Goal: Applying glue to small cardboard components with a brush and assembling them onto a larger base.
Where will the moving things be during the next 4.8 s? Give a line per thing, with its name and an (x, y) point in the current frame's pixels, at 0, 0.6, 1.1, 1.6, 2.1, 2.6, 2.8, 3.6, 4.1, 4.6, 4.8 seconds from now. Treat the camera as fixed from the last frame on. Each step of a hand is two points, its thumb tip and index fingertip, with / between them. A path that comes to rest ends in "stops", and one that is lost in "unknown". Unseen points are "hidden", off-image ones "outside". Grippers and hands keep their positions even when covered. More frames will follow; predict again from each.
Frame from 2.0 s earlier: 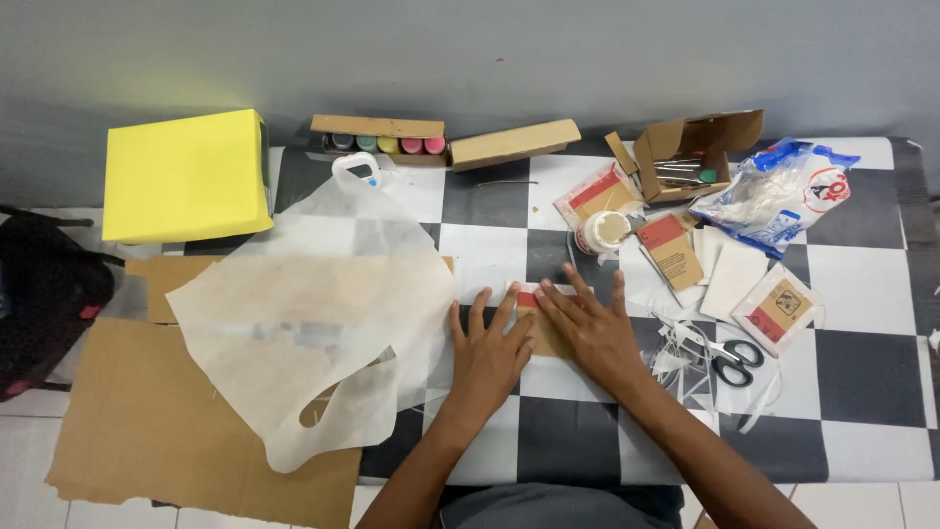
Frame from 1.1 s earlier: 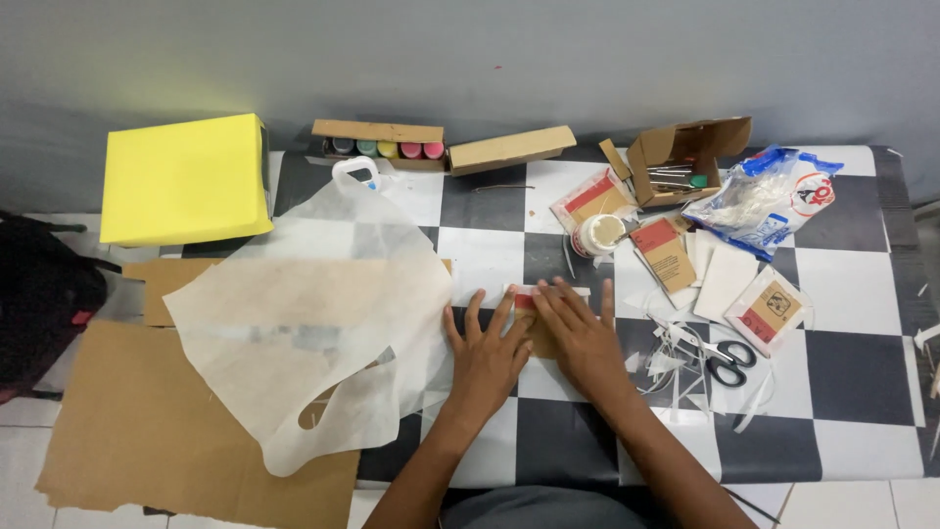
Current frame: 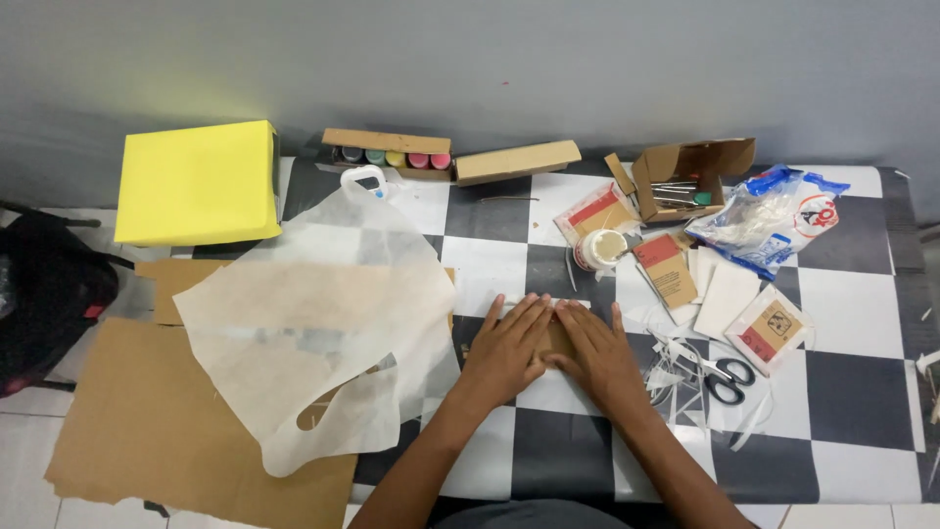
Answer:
red-striped cardboard square on white backing: (554, 336) (551, 333) (552, 333) (549, 335) (535, 342) (544, 342) (543, 344) (548, 352) (546, 368) stops
left hand: (539, 355)/(554, 311) (529, 344)/(553, 305) (537, 344)/(552, 308) (519, 335)/(534, 310) (504, 355)/(506, 342) (517, 370)/(515, 347) (522, 373)/(518, 359) (533, 312)/(542, 301) (526, 338)/(531, 313) (522, 338)/(523, 333) (520, 338)/(521, 337)
right hand: (547, 359)/(557, 307) (548, 356)/(561, 292) (544, 355)/(560, 296) (551, 354)/(591, 297) (565, 331)/(586, 302) (555, 336)/(571, 303) (551, 339)/(565, 295) (552, 349)/(565, 287) (551, 339)/(541, 305) (547, 331)/(539, 311) (548, 330)/(537, 312)

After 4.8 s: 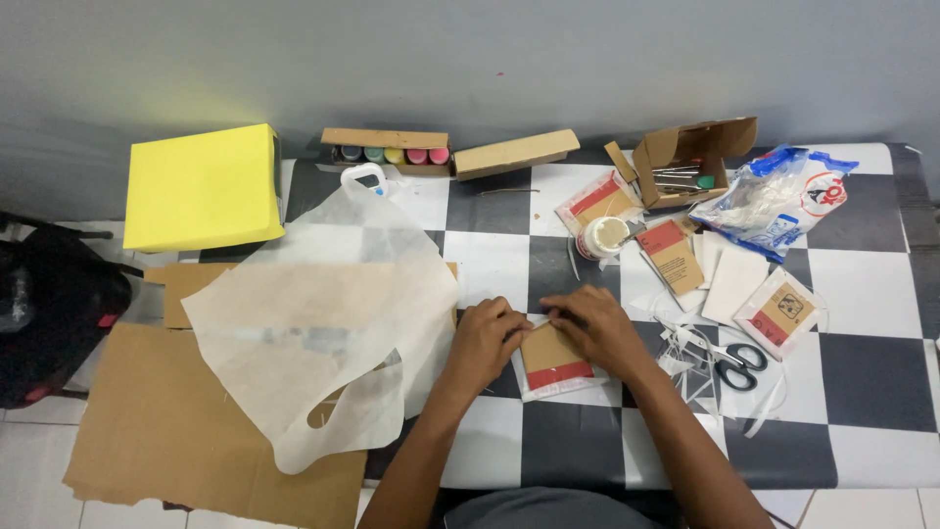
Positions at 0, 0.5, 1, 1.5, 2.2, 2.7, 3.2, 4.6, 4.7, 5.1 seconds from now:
thin glue applicator stick: hidden hidden hidden hidden (637, 247) (628, 246) (612, 236) stops
left hand: (524, 330)/(526, 329) (529, 338)/(528, 338) (538, 345)/(544, 333) (538, 335)/(541, 321) (575, 267)/(569, 229) (602, 272)/(595, 209) (599, 271)/(601, 218) (593, 262)/(596, 212) stops
right hand: (552, 321)/(541, 303) (560, 340)/(555, 335) (593, 331)/(568, 322) (585, 327)/(579, 323) (655, 253)/(676, 225) (621, 238)/(616, 231) (625, 230)/(618, 233) (609, 234)/(602, 240) (611, 237)/(604, 244) (619, 242)/(611, 248)

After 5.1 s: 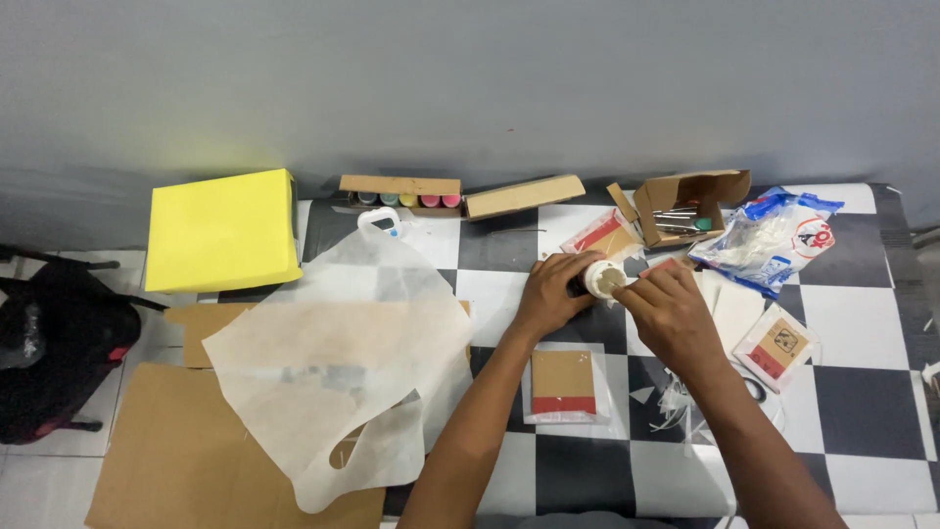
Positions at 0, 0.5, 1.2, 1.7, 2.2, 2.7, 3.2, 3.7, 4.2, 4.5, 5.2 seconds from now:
thin glue applicator stick: (611, 285) (617, 292) (615, 291) (628, 288) (666, 289) (643, 349) (629, 371) (637, 386) (632, 386) (589, 375) (563, 372)
white fabric bag sheet: (342, 357) (342, 357) (342, 357) (342, 357) (342, 357) (342, 357) (334, 365) (312, 392) (312, 387) (319, 383) (319, 383)
left hand: (599, 301)/(602, 255) (606, 301)/(605, 257) (604, 298)/(606, 259) (599, 305)/(600, 260) (609, 311)/(598, 251) (576, 276)/(575, 275) (496, 327)/(502, 312) (458, 358)/(441, 329) (458, 360)/(457, 340) (538, 386)/(532, 351) (539, 387)/(531, 346)
right hand: (624, 290)/(616, 296) (631, 298)/(619, 302) (628, 293)/(617, 298) (648, 296)/(642, 297) (709, 296)/(713, 291) (662, 371)/(663, 367) (647, 393)/(650, 388) (650, 406)/(653, 400) (646, 412)/(653, 408) (619, 398)/(620, 398) (592, 399)/(595, 392)

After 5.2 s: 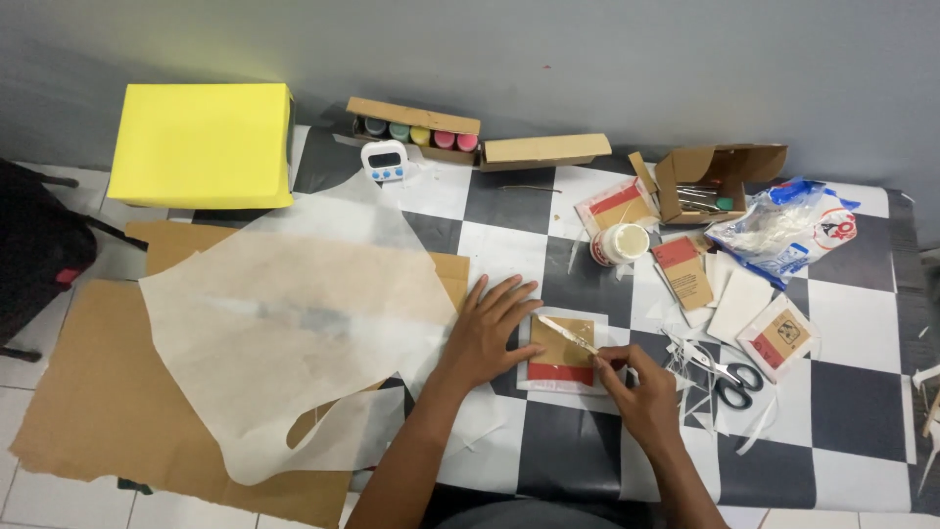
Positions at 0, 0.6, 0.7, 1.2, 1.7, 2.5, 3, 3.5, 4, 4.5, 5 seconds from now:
thin glue applicator stick: (568, 335) (565, 338) (566, 337) (568, 335) (579, 334) (584, 337) (589, 337) (595, 338) (601, 337) (607, 338) (612, 340)
right hand: (598, 364)/(601, 358) (595, 367)/(596, 362) (599, 365)/(601, 359) (600, 365)/(600, 357) (612, 362)/(610, 355) (617, 368)/(618, 357) (622, 369)/(623, 359) (627, 370)/(627, 361) (633, 369)/(633, 357) (640, 371)/(640, 357) (646, 372)/(644, 360)

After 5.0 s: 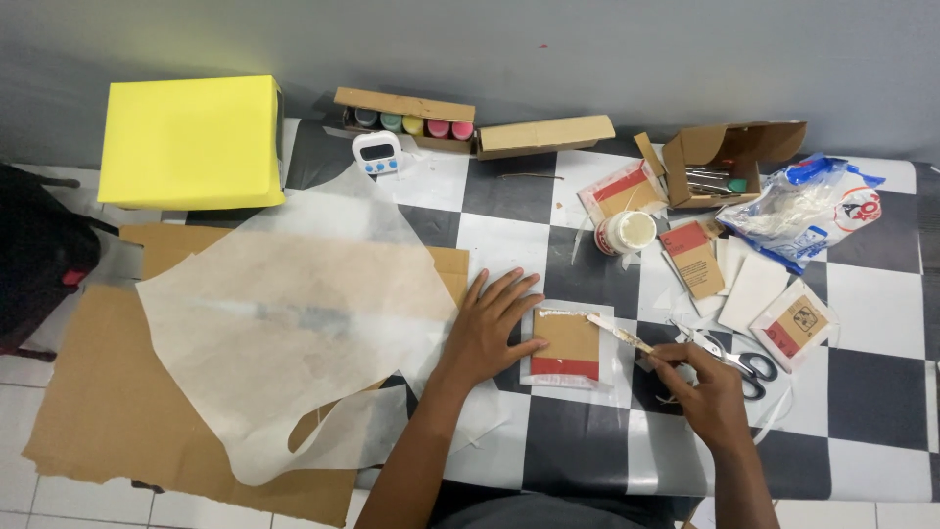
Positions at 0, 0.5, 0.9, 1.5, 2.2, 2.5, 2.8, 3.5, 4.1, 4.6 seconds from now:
thin glue applicator stick: (620, 334) (624, 335) (621, 332) (569, 328) (569, 330) (572, 327) (573, 327) stops
right hand: (656, 366)/(654, 354) (661, 366)/(659, 354) (655, 367)/(654, 351) (601, 354)/(598, 355) (600, 358)/(599, 354) (602, 352)/(603, 351) (605, 351)/(607, 349) (613, 350)/(615, 349) (613, 355)/(614, 354) (614, 348)/(614, 345)

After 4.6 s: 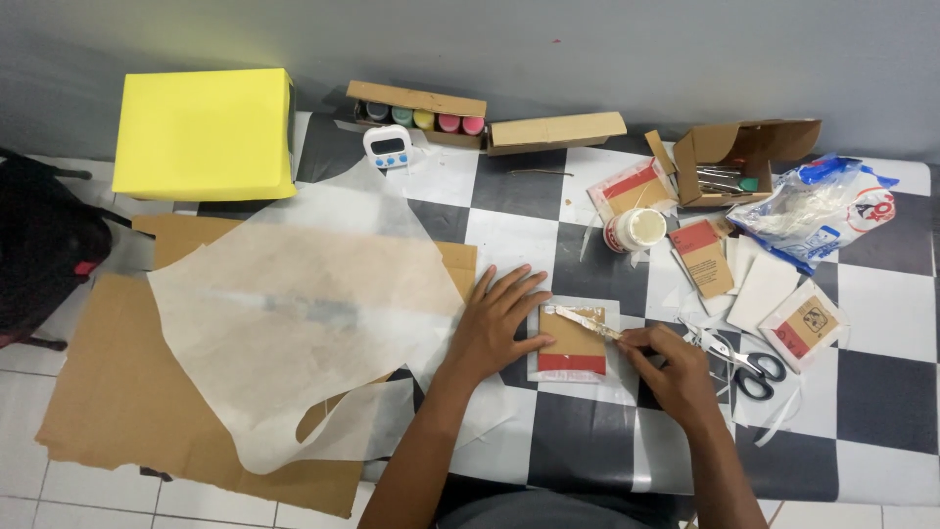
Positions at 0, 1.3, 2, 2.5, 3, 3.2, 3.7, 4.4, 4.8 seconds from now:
thin glue applicator stick: (589, 323) (593, 324) (608, 327) (613, 327) (612, 328) (593, 325) (617, 329) (605, 327) (605, 327)
right hand: (622, 346)/(622, 343) (630, 354)/(630, 352) (642, 354)/(638, 349) (645, 355)/(642, 352) (644, 357)/(640, 353) (629, 353)/(625, 350) (651, 364)/(650, 358) (636, 359)/(636, 359) (637, 357)/(636, 357)

